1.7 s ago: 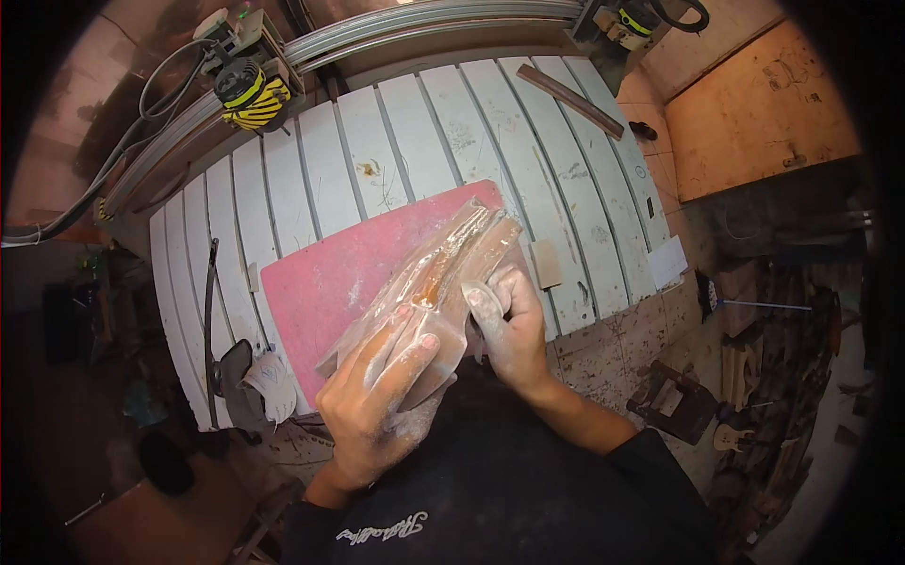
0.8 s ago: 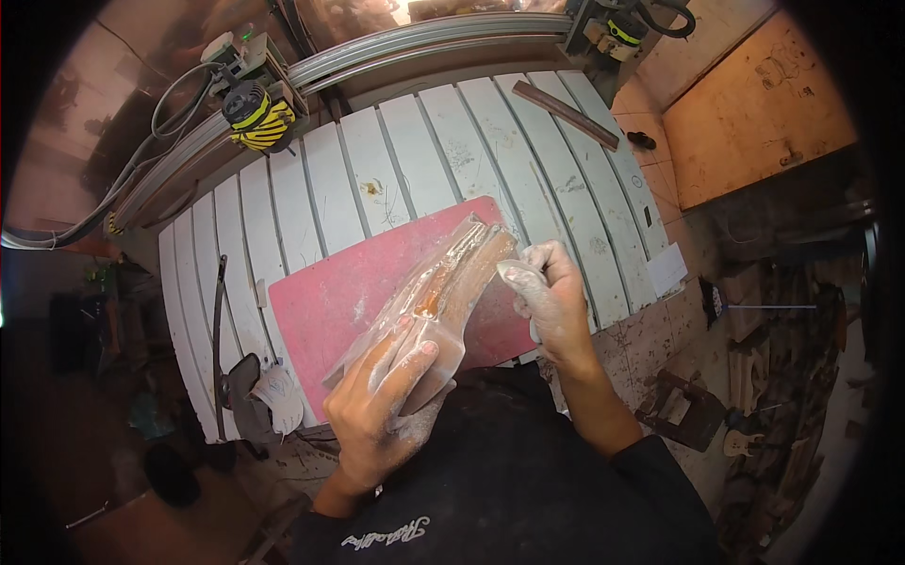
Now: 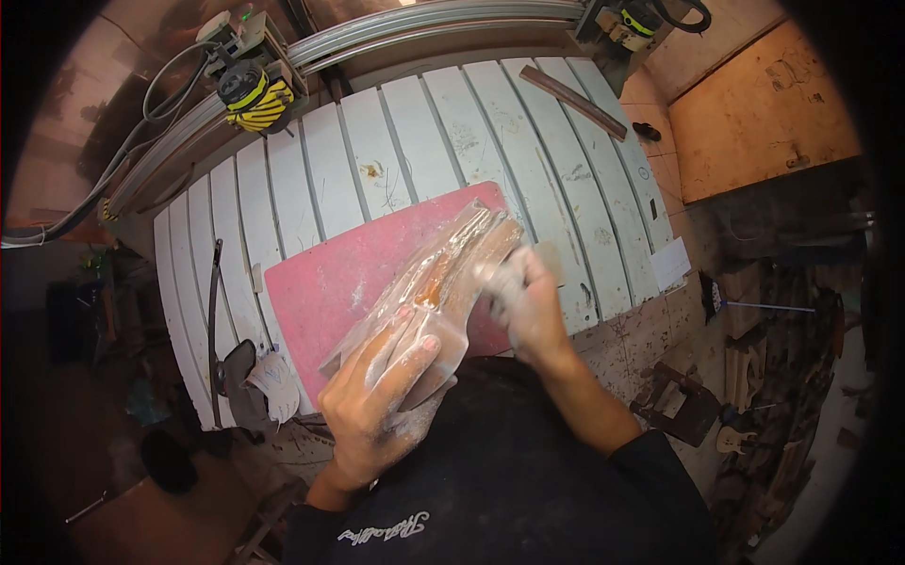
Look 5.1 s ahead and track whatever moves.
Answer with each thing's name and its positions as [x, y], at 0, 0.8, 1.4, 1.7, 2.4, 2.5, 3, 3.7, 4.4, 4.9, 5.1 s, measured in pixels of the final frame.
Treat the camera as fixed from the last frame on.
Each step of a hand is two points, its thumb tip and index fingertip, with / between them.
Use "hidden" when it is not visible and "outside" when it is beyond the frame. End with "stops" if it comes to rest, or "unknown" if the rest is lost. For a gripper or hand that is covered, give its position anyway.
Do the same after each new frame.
folded piece of sandpaper: [495, 281] [491, 283] [484, 305] [502, 274] [504, 308] [491, 333] [502, 298] [491, 278] [486, 291] [534, 291] [507, 296]
right hand: [474, 276]/[502, 296] [475, 276]/[502, 295] [477, 276]/[506, 293] [482, 267]/[517, 287] [489, 310]/[476, 269] [480, 328]/[462, 289] [486, 301]/[473, 262] [485, 286]/[488, 284] [466, 297]/[482, 298] [520, 327]/[531, 280] [510, 324]/[517, 270]

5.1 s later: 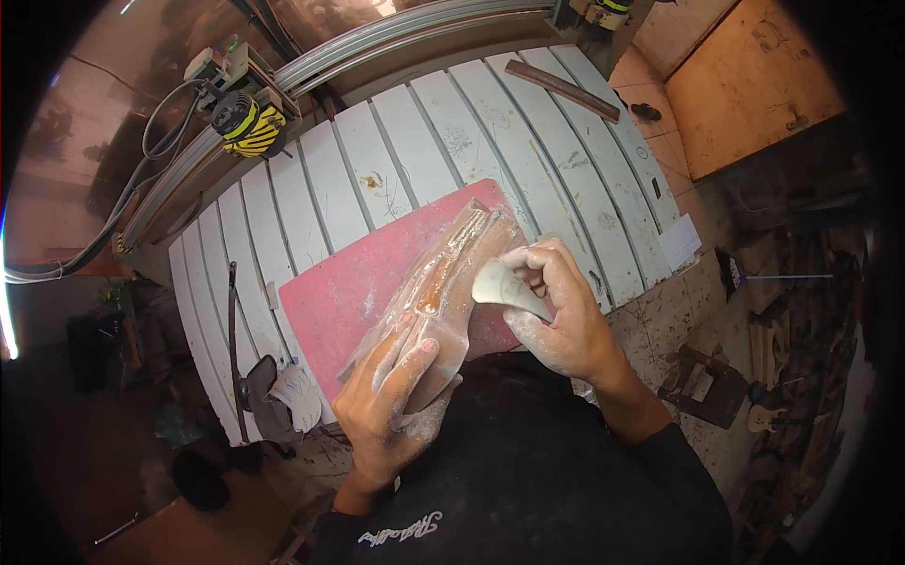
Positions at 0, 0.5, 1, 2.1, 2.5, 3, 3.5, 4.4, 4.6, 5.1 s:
folded piece of sandpaper: [505, 288] [473, 260] [472, 272] [456, 318] [447, 282] [445, 278] [443, 273] [448, 280] [430, 308] [433, 317]
left hand: [449, 380]/[429, 340] [448, 380]/[430, 340] [450, 382]/[431, 345] [446, 377]/[423, 338] [443, 372]/[422, 337] [444, 371]/[420, 334] [443, 370]/[414, 329] [430, 360]/[395, 320] [426, 360]/[390, 319] [422, 361]/[381, 320]
right hand: [511, 316]/[512, 262] [498, 314]/[463, 281] [508, 312]/[461, 278] [494, 342]/[443, 303] [489, 335]/[440, 292] [492, 323]/[436, 287] [486, 342]/[423, 299] [484, 302]/[435, 259] [474, 323]/[422, 294] [469, 339]/[415, 306]

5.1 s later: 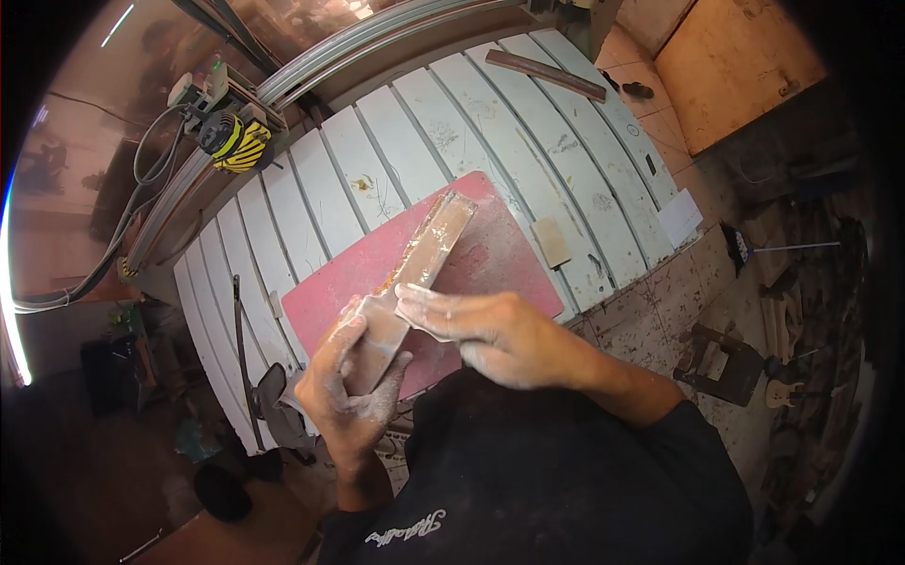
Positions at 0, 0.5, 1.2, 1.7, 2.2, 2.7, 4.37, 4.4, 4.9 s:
wooden guitar-shaped body: [402, 290] [405, 290] [393, 289] [391, 296] [404, 292] [399, 290] [280, 375] stops
folded piece of sandpaper: [420, 312] [421, 310] [386, 297] [376, 295] [429, 262] [421, 261] [389, 334] [388, 335] [382, 330]
left hand: [414, 357]/[368, 319] [414, 359]/[367, 325] [397, 347]/[338, 310] [406, 351]/[345, 312] [412, 351]/[347, 314] [405, 345]/[341, 309] [206, 371]/[182, 350] [206, 372]/[181, 350] [201, 381]/[181, 352]
right hand: [458, 331]/[400, 302] [465, 329]/[398, 298] [433, 337]/[375, 307] [434, 329]/[373, 296] [463, 308]/[402, 277] [460, 289]/[407, 256] [406, 381]/[353, 306] [404, 381]/[350, 306] [391, 374]/[351, 303]

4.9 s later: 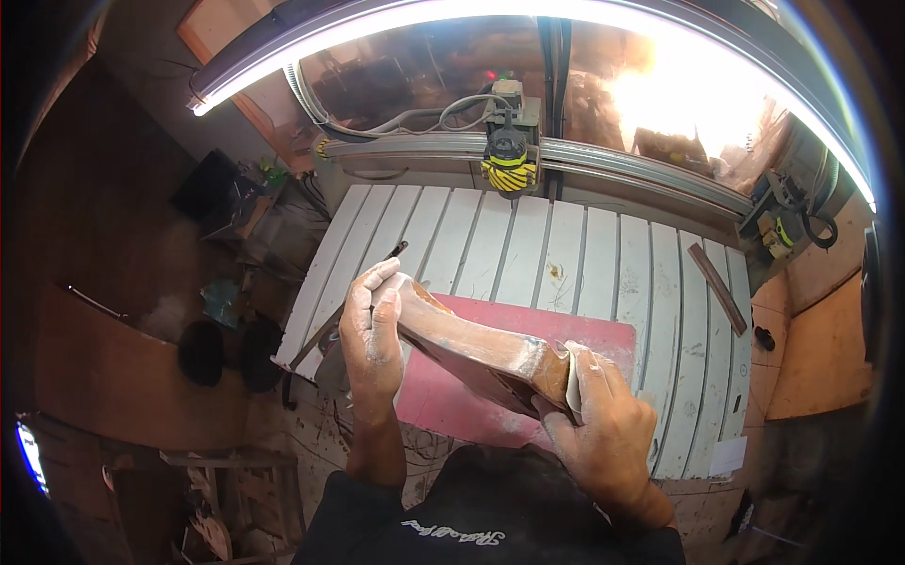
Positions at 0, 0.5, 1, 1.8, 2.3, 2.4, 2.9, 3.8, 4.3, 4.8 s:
wooden guitar-shaped body: [472, 349] [474, 357] [472, 373] [465, 362] [484, 362] [480, 365] [482, 365] [489, 366] [526, 359] [572, 364]
folded piece of sandpaper: [574, 381] [576, 384] [584, 396] [581, 388] [594, 387] [591, 388] [594, 388] [597, 387] [643, 374] [654, 355]
left hand: [395, 297]/[393, 263] [487, 376]/[463, 328] [427, 370]/[389, 322] [528, 434]/[503, 374] [486, 395]/[462, 357] [491, 403]/[461, 362] [493, 413]/[464, 373] [516, 406]/[481, 380] [477, 375]/[447, 300] [543, 390]/[526, 344]
right hand: [548, 411]/[576, 353] [551, 411]/[573, 350] [557, 415]/[579, 366] [556, 410]/[579, 357] [566, 405]/[589, 352] [562, 407]/[585, 354] [566, 405]/[587, 353] [570, 405]/[591, 354] [621, 399]/[630, 347] [652, 395]/[657, 355]

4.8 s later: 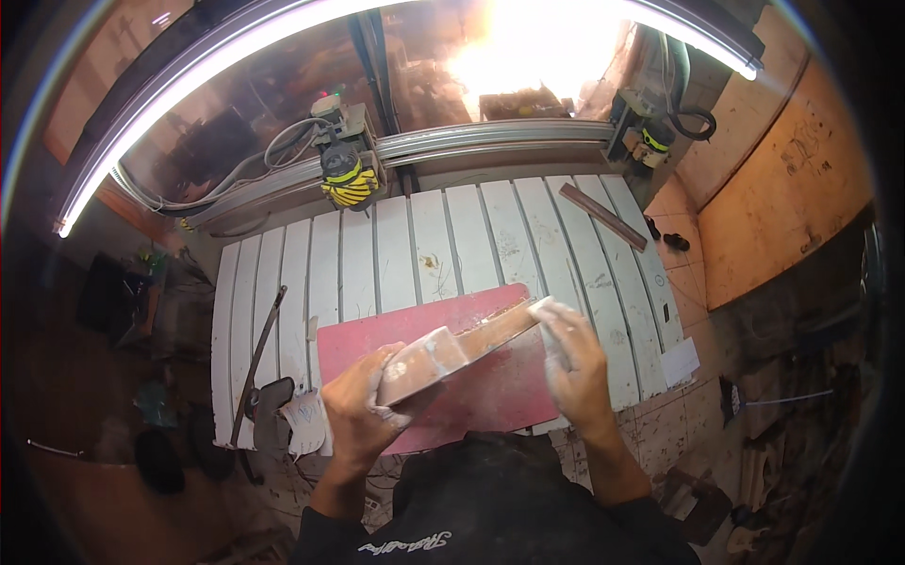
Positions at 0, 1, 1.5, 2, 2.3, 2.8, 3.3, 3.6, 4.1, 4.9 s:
wooden guitar-shaped body: [455, 350] [497, 351] [487, 349] [480, 342] [484, 345] stops
folded piece of sandpaper: [542, 309] [547, 324] [543, 319] [536, 311] [534, 314] [529, 314] [528, 316] [515, 335] stops
left hand: [438, 386]/[399, 349] [474, 395]/[475, 338] [465, 395]/[457, 339] [464, 387]/[451, 332] [467, 387]/[450, 332] [463, 388]/[447, 334] [463, 389]/[446, 337] stops
right hand: [557, 347]/[544, 308] [551, 356]/[540, 331] [551, 357]/[530, 337] [548, 347]/[531, 321] [544, 353]/[526, 325] [546, 349]/[525, 324] [543, 350]/[524, 325] [545, 362]/[520, 336] [549, 356]/[526, 331] [551, 355]/[528, 330]

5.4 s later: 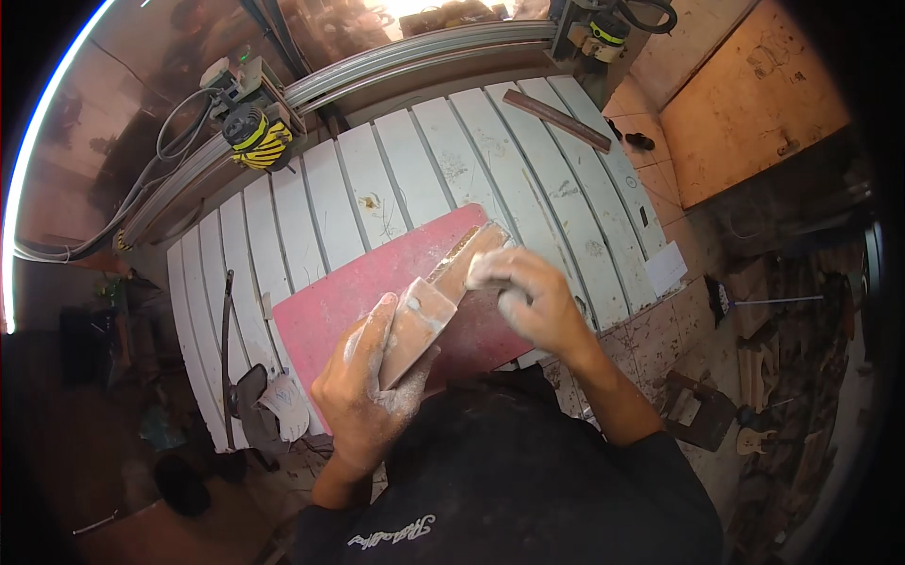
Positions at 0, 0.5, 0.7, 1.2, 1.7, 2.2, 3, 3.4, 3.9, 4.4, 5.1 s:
wooden guitar-shaped body: [434, 298] [431, 299] [431, 302] [439, 302] [440, 303] [433, 303] [442, 300] [431, 304] [401, 339] [389, 358] [392, 361]
folded piece of sandpaper: [479, 273] [497, 296] [513, 266] [504, 291] [497, 321] [521, 285] [474, 271] [476, 310] [475, 318] [491, 347] [481, 345]
left hand: [431, 350]/[392, 297] [427, 352]/[386, 298] [422, 354]/[383, 301] [429, 357]/[392, 304] [431, 354]/[392, 300] [425, 359]/[385, 307] [435, 356]/[396, 304] [429, 357]/[382, 308] [403, 375]/[360, 314] [382, 388]/[318, 332] [386, 362]/[340, 324]
right hand: [515, 293]/[480, 273] [524, 307]/[487, 281] [536, 291]/[505, 240] [523, 310]/[490, 258] [509, 326]/[466, 260] [533, 316]/[494, 279] [495, 292]/[463, 271] [493, 319]/[450, 302] [492, 345]/[477, 328] [485, 349]/[467, 331] [461, 359]/[475, 338]

